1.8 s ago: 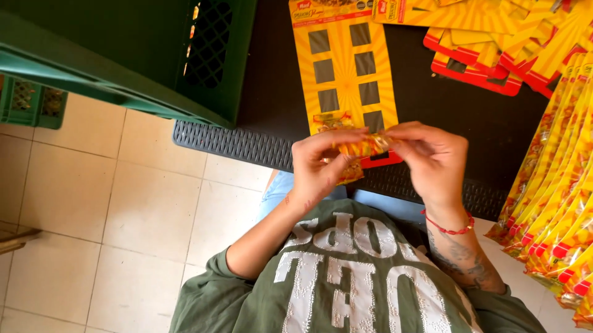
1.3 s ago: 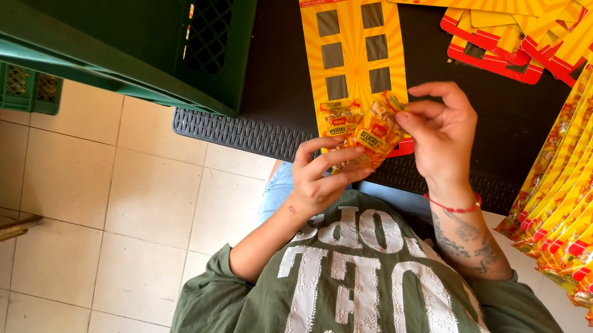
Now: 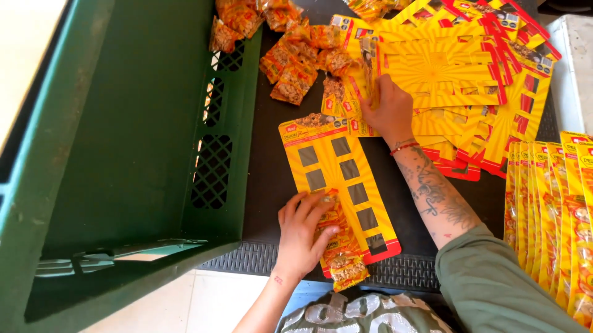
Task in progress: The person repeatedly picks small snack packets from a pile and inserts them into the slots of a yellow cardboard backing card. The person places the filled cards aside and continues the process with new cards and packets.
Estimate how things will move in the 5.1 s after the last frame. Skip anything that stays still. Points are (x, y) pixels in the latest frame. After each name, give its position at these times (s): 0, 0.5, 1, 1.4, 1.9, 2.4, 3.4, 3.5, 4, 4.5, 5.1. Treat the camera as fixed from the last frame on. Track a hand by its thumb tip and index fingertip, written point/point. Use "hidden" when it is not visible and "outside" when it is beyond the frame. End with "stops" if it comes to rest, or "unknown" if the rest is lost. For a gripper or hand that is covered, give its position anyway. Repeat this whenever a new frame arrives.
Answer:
yellow slotted backing card: (432, 70) (507, 19) outside (393, 41) stops
orange peanut packet: (293, 83) (293, 83) (293, 83) (293, 83) (293, 83) (293, 83) (293, 83) (293, 83) (294, 139) (305, 201) (305, 205)
left hand: (340, 225)/(333, 200) (418, 127)/(407, 93) (387, 174)/(390, 152) (308, 241)/(311, 232) (317, 244)/(313, 230) (321, 247)/(313, 231) (307, 235)/(310, 226) (306, 235)/(308, 226) (292, 207)/(280, 189) (284, 198)/(287, 192) (278, 201)/(282, 193)
right hand: (366, 96)/(379, 86) (529, 24)/(549, 27) (516, 25)/(511, 11) (469, 93)/(460, 72) (454, 97)/(438, 84) (457, 91)/(439, 83) (381, 68)/(388, 58) (322, 68)/(338, 64) (314, 142)/(332, 135) (451, 101)/(450, 80) (450, 99)/(436, 79)

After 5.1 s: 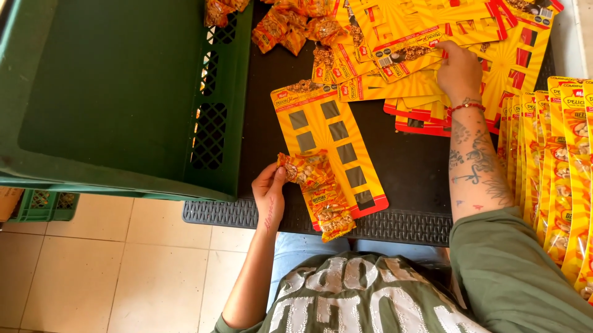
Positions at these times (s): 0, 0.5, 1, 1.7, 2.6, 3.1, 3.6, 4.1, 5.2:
orange peanut packet: (305, 168) (304, 170) (310, 159) (310, 147) (308, 154) stops
orange peanut packet: hidden hidden hidden hidden (284, 76) (300, 162) (315, 147) (306, 148) (299, 133)
left hand: (282, 169)/(285, 162) (282, 171)/(285, 166) (302, 153)/(301, 156) (293, 134)/(290, 136) (268, 75)/(269, 67) (283, 144)/(282, 144) (294, 137)/(305, 132) (310, 143)/(309, 151) (298, 76)/(293, 82)
right hand: (451, 63)/(437, 45) (444, 73)/(435, 52) (364, 107)/(374, 92) (313, 131)/(319, 129) (445, 57)/(457, 34) (453, 58)/(441, 49) (322, 155)/(322, 151) (325, 150)/(320, 132) (442, 38)/(439, 37)

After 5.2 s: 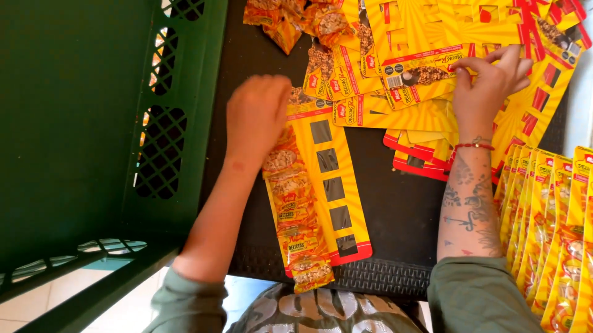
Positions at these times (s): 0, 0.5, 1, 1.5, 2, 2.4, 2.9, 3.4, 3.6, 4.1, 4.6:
orange peanut packet: (281, 32) (268, 20) (285, 122) (357, 249) (351, 267) (346, 275) stops
orange peanut packet: hidden hidden (243, 40) (243, 40) (243, 40) (243, 40) (330, 144) (361, 281) (354, 280) (343, 235) (337, 248)
left hand: (284, 93)/(277, 100) (265, 36)/(275, 16) (261, 101)/(273, 92) (365, 248)/(358, 234) (334, 251)/(332, 256) (290, 130)/(291, 121) (301, 152)/(309, 125) (340, 289)/(328, 269) (327, 271)/(328, 273) (334, 206)/(333, 210) (315, 71)/(325, 68)
right hand: (459, 63)/(457, 62) (407, 90)/(412, 92) (293, 129)/(311, 100) (374, 230)/(384, 228) (355, 236)/(364, 238) (333, 275)/(339, 272) (378, 249)/(364, 236) (365, 257)/(366, 249) (373, 266)/(375, 257) (350, 229)/(362, 221) (332, 252)/(332, 241)

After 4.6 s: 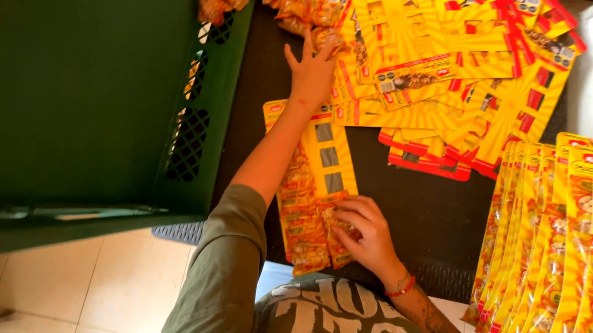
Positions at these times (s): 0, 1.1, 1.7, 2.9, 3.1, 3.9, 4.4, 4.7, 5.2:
orange peanut packet: (337, 220) hidden hidden (338, 236) stops
orange peanut packet: (326, 40) (367, 214) (345, 204) (336, 207) stops
orange peanut packet: (324, 11) hidden hidden (339, 49) (371, 144) (340, 195) (330, 167) (326, 171) (329, 192)
orange peanut packet: hidden hidden hidden (294, 19) (294, 19) (294, 19) (294, 19) (295, 6) (332, 90)
left hand: (323, 75)/(332, 72) (343, 232)/(329, 211) (333, 194)/(331, 191) (329, 65)/(334, 66) (367, 173)/(371, 169) (338, 187)/(337, 183) (308, 97)/(306, 89) (296, 36)/(304, 19) (317, 81)/(324, 77)
right hand: (334, 224)/(333, 214) (392, 203)/(392, 199) (344, 191)/(346, 177) (395, 135)/(370, 128) (393, 131)/(384, 126) (349, 181)/(356, 169) (316, 163)/(321, 160) (313, 169)/(322, 174) (353, 136)/(356, 124)

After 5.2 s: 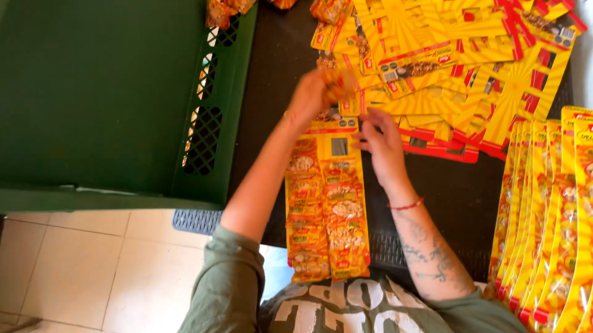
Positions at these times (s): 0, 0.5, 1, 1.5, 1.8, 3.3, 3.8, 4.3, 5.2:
yellow slotted backing card: (325, 192) (325, 192) (325, 192) (317, 195) (322, 202) hidden outside stops
yellow slotted backing card: (400, 30) (400, 30) (400, 30) (400, 30) (400, 30) (400, 30) (400, 30) (400, 30) (456, 7)
orange peanut packet: (338, 85) (378, 121) (351, 157) (336, 149) (336, 156) outside outside hidden hidden
left hand: (323, 79)/(330, 75) (323, 139)/(321, 143) (340, 178)/(330, 167) (297, 138)/(284, 124) (310, 115)/(292, 103) outside (589, 273)/outside (373, 121)/(369, 107) (396, 118)/(383, 79)
right hand: (361, 127)/(364, 116) (383, 117)/(387, 114) (358, 127)/(364, 122) (338, 130)/(341, 126) (333, 150)/(334, 143) unknown

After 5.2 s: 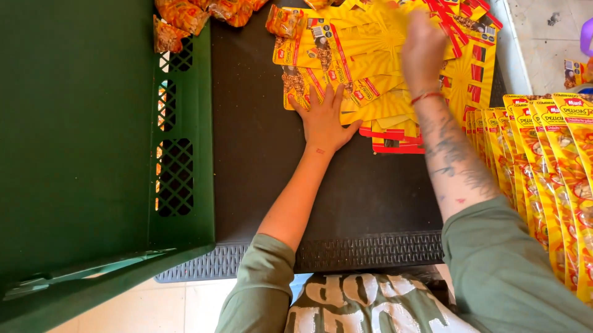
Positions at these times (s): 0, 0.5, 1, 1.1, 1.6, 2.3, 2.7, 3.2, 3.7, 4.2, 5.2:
yellow slotted backing card: (398, 14) (308, 114) (317, 215) (300, 216) (303, 191) stops
bunch of orange peanut packets: hidden hidden hidden hidden outside (255, 53) (245, 91) (245, 91) (245, 91) hidden hidden
orange peanut packet: hidden hidden hidden hidden hidden outside (230, 10) (237, 1) (308, 231) (345, 324) (314, 280)
left hand: (362, 120)/(343, 85) (222, 139)/(230, 103) (335, 266)/(325, 221) (325, 247)/(309, 206) (325, 216)/(306, 183) (318, 211)/(300, 182) (319, 207)/(298, 177) (319, 218)/(299, 182) (287, 250)/(291, 215) (343, 306)/(332, 293) (289, 116)/(277, 113)
right hand: (421, 26)/(414, 27) (354, 152)/(343, 156) (346, 126)/(347, 125) (326, 110)/(318, 99) outside (225, 44)/(228, 21) (219, 21)/outside outside/(253, 1) (312, 228)/(311, 230) (341, 301)/(342, 297) (324, 292)/(300, 275)

